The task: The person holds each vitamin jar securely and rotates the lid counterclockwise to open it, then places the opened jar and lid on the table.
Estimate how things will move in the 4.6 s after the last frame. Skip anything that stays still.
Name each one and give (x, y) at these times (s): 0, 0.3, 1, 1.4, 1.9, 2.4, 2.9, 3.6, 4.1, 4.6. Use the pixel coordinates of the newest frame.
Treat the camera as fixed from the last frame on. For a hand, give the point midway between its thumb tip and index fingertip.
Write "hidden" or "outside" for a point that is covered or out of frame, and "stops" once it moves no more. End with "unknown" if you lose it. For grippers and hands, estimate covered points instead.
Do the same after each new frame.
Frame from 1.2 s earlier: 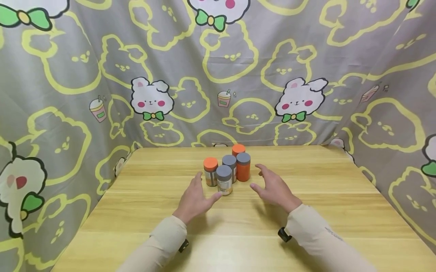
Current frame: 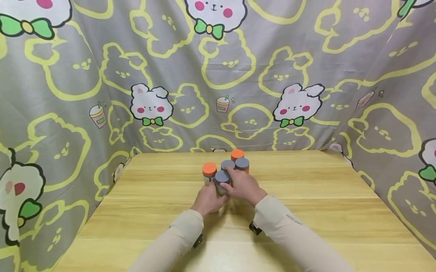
gray vitamin jar with white and yellow label: (223, 190) (223, 190) (223, 191) (224, 193) (227, 198) (229, 200) (230, 201) stops
gray jar lid: (222, 177) (222, 177) (222, 178) (224, 179) (231, 183) (234, 185) (236, 188) (237, 190) stops
left hand: (224, 192) (223, 194) (222, 193) (223, 195) (229, 199) (232, 200) (233, 200) (235, 201) stops
right hand: (222, 177) (221, 178) (220, 179) (221, 180) (228, 185) (231, 188) (231, 190) stops

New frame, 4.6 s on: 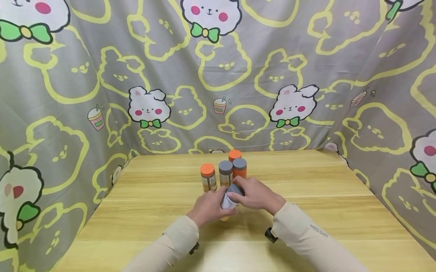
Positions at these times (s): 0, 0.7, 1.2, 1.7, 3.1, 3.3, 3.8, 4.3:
gray vitamin jar with white and yellow label: (227, 204) (226, 203) (225, 204) (225, 205) (212, 198) (204, 196) (191, 192) (182, 189)
gray jar lid: (235, 191) (233, 191) (232, 192) (232, 193) (245, 184) (251, 184) (266, 184) (277, 184)
left hand: (234, 203) (232, 201) (230, 202) (231, 203) (215, 197) (206, 196) (192, 190) (183, 187)
right hand: (230, 192) (227, 192) (226, 193) (225, 191) (240, 187) (247, 185) (261, 185) (273, 185)

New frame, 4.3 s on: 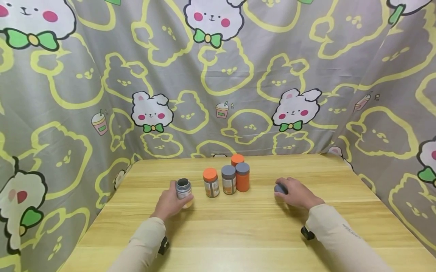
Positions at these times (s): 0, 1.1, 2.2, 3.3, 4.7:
gray jar lid: (281, 189) (293, 191) stops
left hand: (185, 191) (178, 190) (177, 191) (177, 192) (177, 185)
right hand: (277, 190) (291, 193) stops

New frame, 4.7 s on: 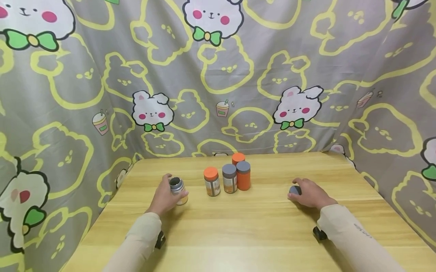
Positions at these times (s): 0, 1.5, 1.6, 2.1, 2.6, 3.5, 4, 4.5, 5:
gray vitamin jar with white and orange label: (213, 187) (213, 187) (213, 187) (213, 187) (212, 185) (212, 185) (211, 186) (215, 191) (222, 199)
orange jar lid: (211, 173) (211, 173) (211, 173) (211, 173) (210, 173) (210, 172) (210, 174) (214, 178) (224, 186)
left hand: (177, 184) (206, 179) (207, 180) (209, 183) (210, 181) (213, 182) (212, 182) (216, 187) (225, 196)
right hand: (292, 191) (263, 187) (261, 187) (258, 189) (257, 190) (259, 190) (258, 191) (254, 191) (248, 193)

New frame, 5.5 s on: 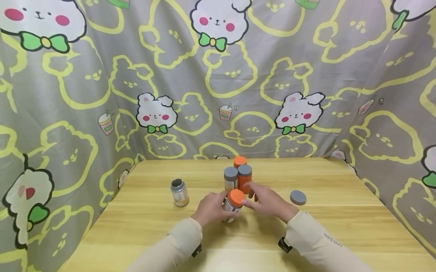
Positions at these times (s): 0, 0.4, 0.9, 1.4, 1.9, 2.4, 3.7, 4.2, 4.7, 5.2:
gray vitamin jar with white and orange label: (231, 209) (233, 214) (234, 215) stops
orange jar lid: (237, 197) (241, 202) (243, 204) stops
left hand: (235, 209) (238, 216) (239, 218) stops
right hand: (242, 198) (241, 201) (241, 207) (240, 209) (239, 207) stops

